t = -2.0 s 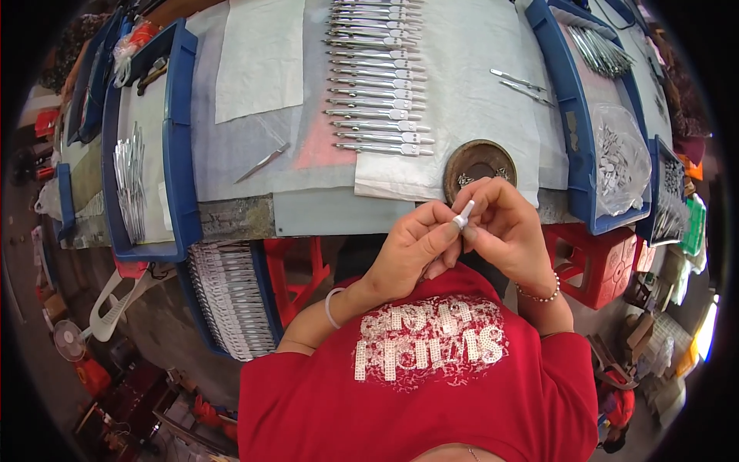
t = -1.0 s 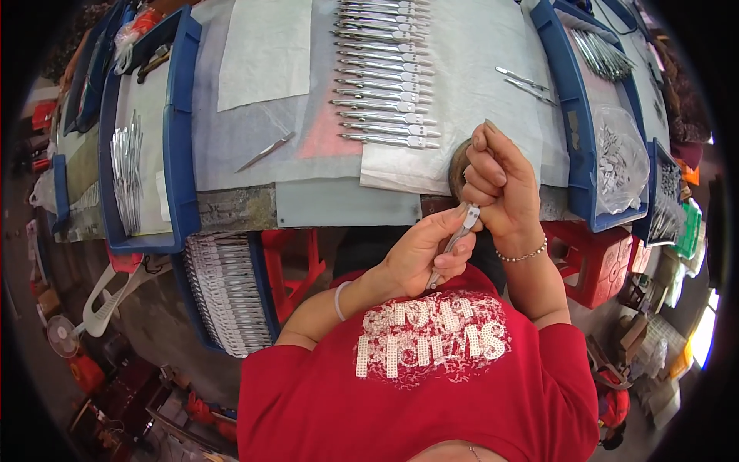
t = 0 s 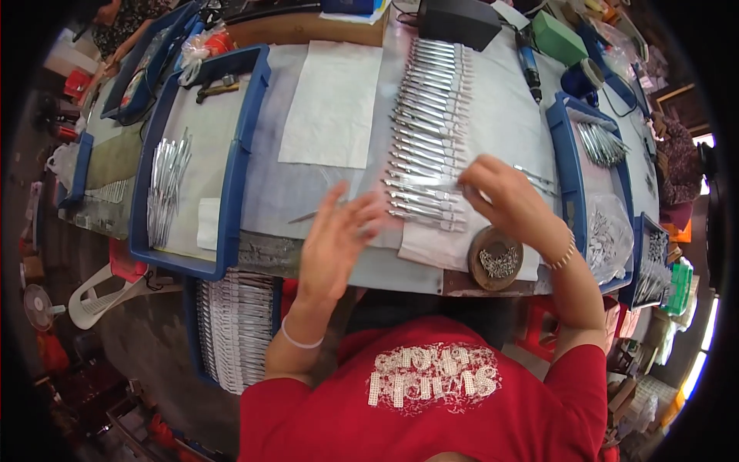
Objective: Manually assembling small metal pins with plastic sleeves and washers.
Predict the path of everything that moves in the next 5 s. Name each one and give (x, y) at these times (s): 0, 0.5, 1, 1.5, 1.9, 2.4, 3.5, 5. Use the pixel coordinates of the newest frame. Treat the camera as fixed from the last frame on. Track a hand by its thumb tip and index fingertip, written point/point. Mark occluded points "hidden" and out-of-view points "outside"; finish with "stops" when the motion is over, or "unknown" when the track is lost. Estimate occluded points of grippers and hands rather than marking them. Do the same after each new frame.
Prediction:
assembled metal compass with white cap: (430, 188) (428, 131) stops
metal compass leg: (309, 216) (309, 216) (327, 218) (350, 220) (453, 276) (476, 307) (476, 296) (474, 296)
left hand: (336, 207)/(348, 186) (322, 235)/(317, 219) (335, 223)/(338, 203) (352, 227)/(362, 204) (445, 284)/(443, 278) (468, 312)/(471, 304) (471, 299)/(474, 296) (473, 297)/(474, 298)
right hand: (477, 194)/(471, 185) (450, 140)/(448, 134) (466, 224)/(467, 211) (445, 296)/(441, 281) (491, 264)/(481, 258) (491, 289)/(483, 286) (477, 269)/(472, 274) (475, 270)/(470, 275)

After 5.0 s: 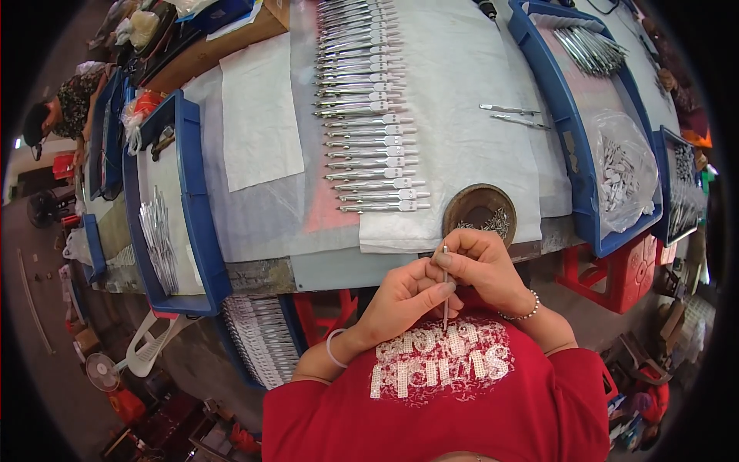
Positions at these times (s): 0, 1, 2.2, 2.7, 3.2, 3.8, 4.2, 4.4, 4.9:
metal compass leg: (446, 286) (365, 272) (443, 292) (437, 287) (449, 285) (450, 291) (446, 319) (442, 323) (446, 310)
metal compass leg with needle tip: (520, 121) (501, 116) (455, 309) (442, 290) (456, 284) (456, 288) (449, 323) (446, 324) (450, 311)
left hand: (447, 287)/(451, 285) (360, 279)/(362, 268) (428, 291)/(430, 283) (430, 292)/(430, 283) (441, 295)/(441, 287) (446, 299)/(449, 293) (452, 311)/(451, 307) (451, 303)/(448, 301) (452, 289)/(449, 288)
right hand: (442, 256)/(440, 261) (515, 125)/(516, 121) (456, 303)/(455, 292) (451, 294)/(453, 283) (449, 290)/(452, 281) (452, 290)/(457, 282) (452, 300)/(458, 300) (450, 280)/(459, 288) (449, 259)/(457, 268)

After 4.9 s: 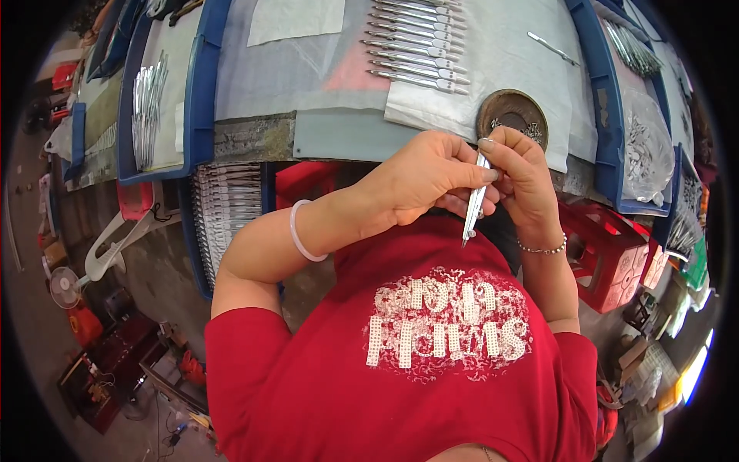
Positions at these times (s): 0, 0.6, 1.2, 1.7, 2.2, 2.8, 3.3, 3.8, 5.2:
metal compass leg: (475, 199) (503, 186) (526, 189) (524, 197) (492, 214) (484, 201) (485, 207) (484, 192) (465, 173)
metal compass leg with needle tip: (479, 201) (505, 190) (527, 193) (526, 201) (495, 217) (487, 204) (487, 210) (488, 195) (468, 176)
white plastic sleeve cap: hidden hidden hidden (582, 183) (534, 181) (522, 165) (506, 180) (502, 166) (485, 142)
left hand: (491, 167)/(484, 171) (505, 133)/(519, 166) (530, 166)/(531, 195) (535, 166)/(540, 197) (507, 174)/(519, 210) (496, 164)/(511, 197) (492, 168)/(505, 197) (484, 156)/(505, 180) (465, 136)/(489, 158)
right hand: (488, 140)/(493, 154) (530, 148)/(532, 165) (622, 156)/(628, 151) (587, 192)/(592, 170) (544, 191)/(544, 161) (561, 144)/(544, 105) (533, 88)/(516, 97) (525, 72)/(506, 79) (552, 132)/(551, 123)

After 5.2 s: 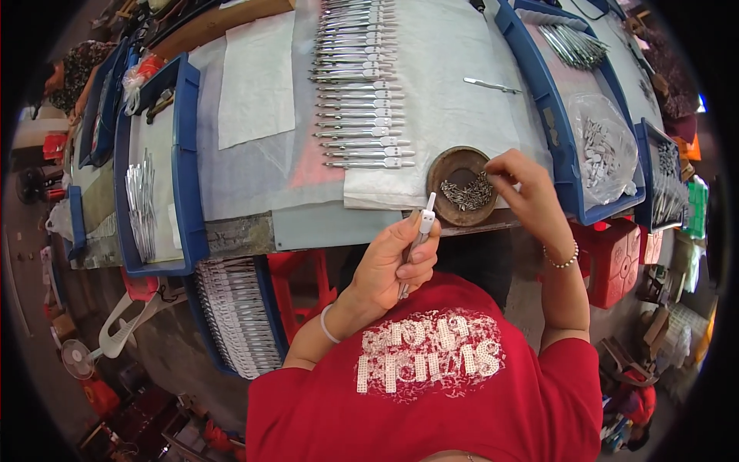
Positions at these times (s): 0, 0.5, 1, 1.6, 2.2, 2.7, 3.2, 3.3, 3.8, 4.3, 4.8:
metal compass leg: (415, 247) (431, 240) (418, 239) (424, 244) (432, 261) (433, 259) (401, 244) (399, 242) (393, 246) (416, 238) (425, 245)
metal compass leg with needle tip: (418, 248) (434, 241) (421, 241) (428, 252) (434, 263) (435, 261) (404, 245) (401, 243) (395, 247) (420, 239) (428, 247)
white plastic sleeve cap: (428, 215) (447, 208) (436, 206) (436, 220) (443, 224) (445, 227) (412, 211) (410, 214) (398, 219) (429, 207) (443, 221)
left hand: (410, 214)/(434, 228) (425, 218)/(440, 238) (409, 213)/(428, 231) (417, 223)/(428, 240) (426, 230)/(449, 231) (428, 231)/(451, 228) (390, 208)/(421, 221) (389, 209)/(418, 223) (384, 207)/(414, 221) (412, 200)/(432, 214) (428, 216)/(444, 223)
right hand: (496, 177)/(494, 169) (481, 183)/(483, 177) (450, 222)/(451, 217) (437, 229)/(439, 206) (436, 231)/(431, 229) (437, 231)/(432, 229) (461, 180)/(464, 174) (460, 182)/(464, 176) (463, 190)/(466, 184) (450, 213)/(450, 204) (445, 224)/(441, 204)

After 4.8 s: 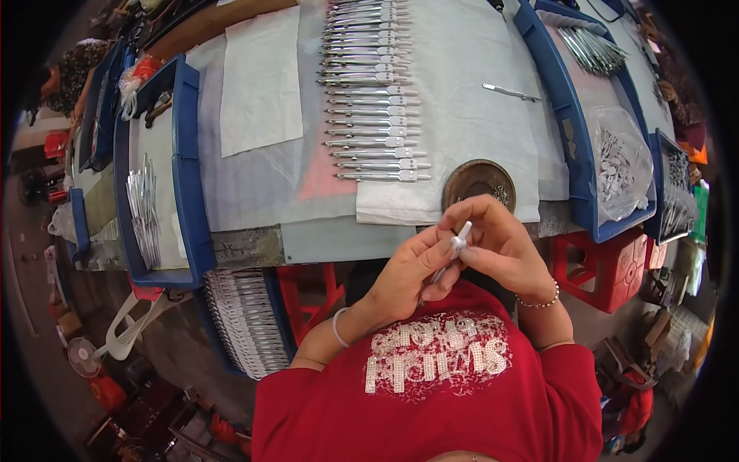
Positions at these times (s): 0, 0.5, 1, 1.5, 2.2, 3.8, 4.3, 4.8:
metal compass leg: (442, 268) (445, 278) (443, 277) (441, 277) (411, 280) (359, 93) stops
metal compass leg with needle tip: (445, 270) (448, 280) (446, 279) (444, 278) (414, 282) (359, 95) stops
white plastic sleeve cap: (460, 240) (462, 244) (460, 245) (458, 246) hidden (396, 93) stops
left hand: (446, 240)/(462, 245) (447, 242)/(471, 264) (466, 270)/(476, 283) (448, 239)/(468, 263) (418, 240)/(438, 234) unknown
right hand: (464, 249)/(461, 228) (499, 184)/(482, 191) (501, 195)/(490, 220) (482, 170)/(475, 189) (438, 278)/(435, 265) (423, 260)/(420, 242) (441, 313)/(442, 300) (408, 330)/(405, 322)

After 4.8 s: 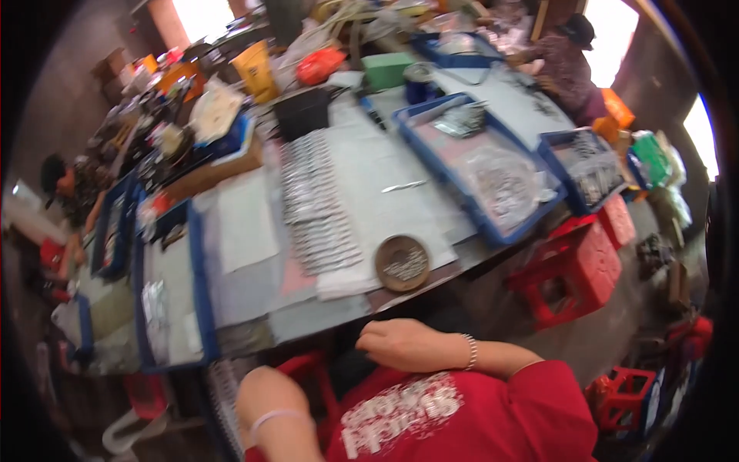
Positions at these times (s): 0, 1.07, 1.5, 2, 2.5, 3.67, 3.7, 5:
metal compass leg: hidden hidden hidden (295, 314) (408, 291) (395, 282) (395, 281) (398, 296)
right hand: (376, 354)/(371, 346) (343, 347)/(336, 342) (332, 351)/(326, 346) (338, 314)/(328, 311) (419, 268)/(414, 274) (390, 263)/(392, 268) (390, 263)/(392, 268) (397, 274)/(397, 277)

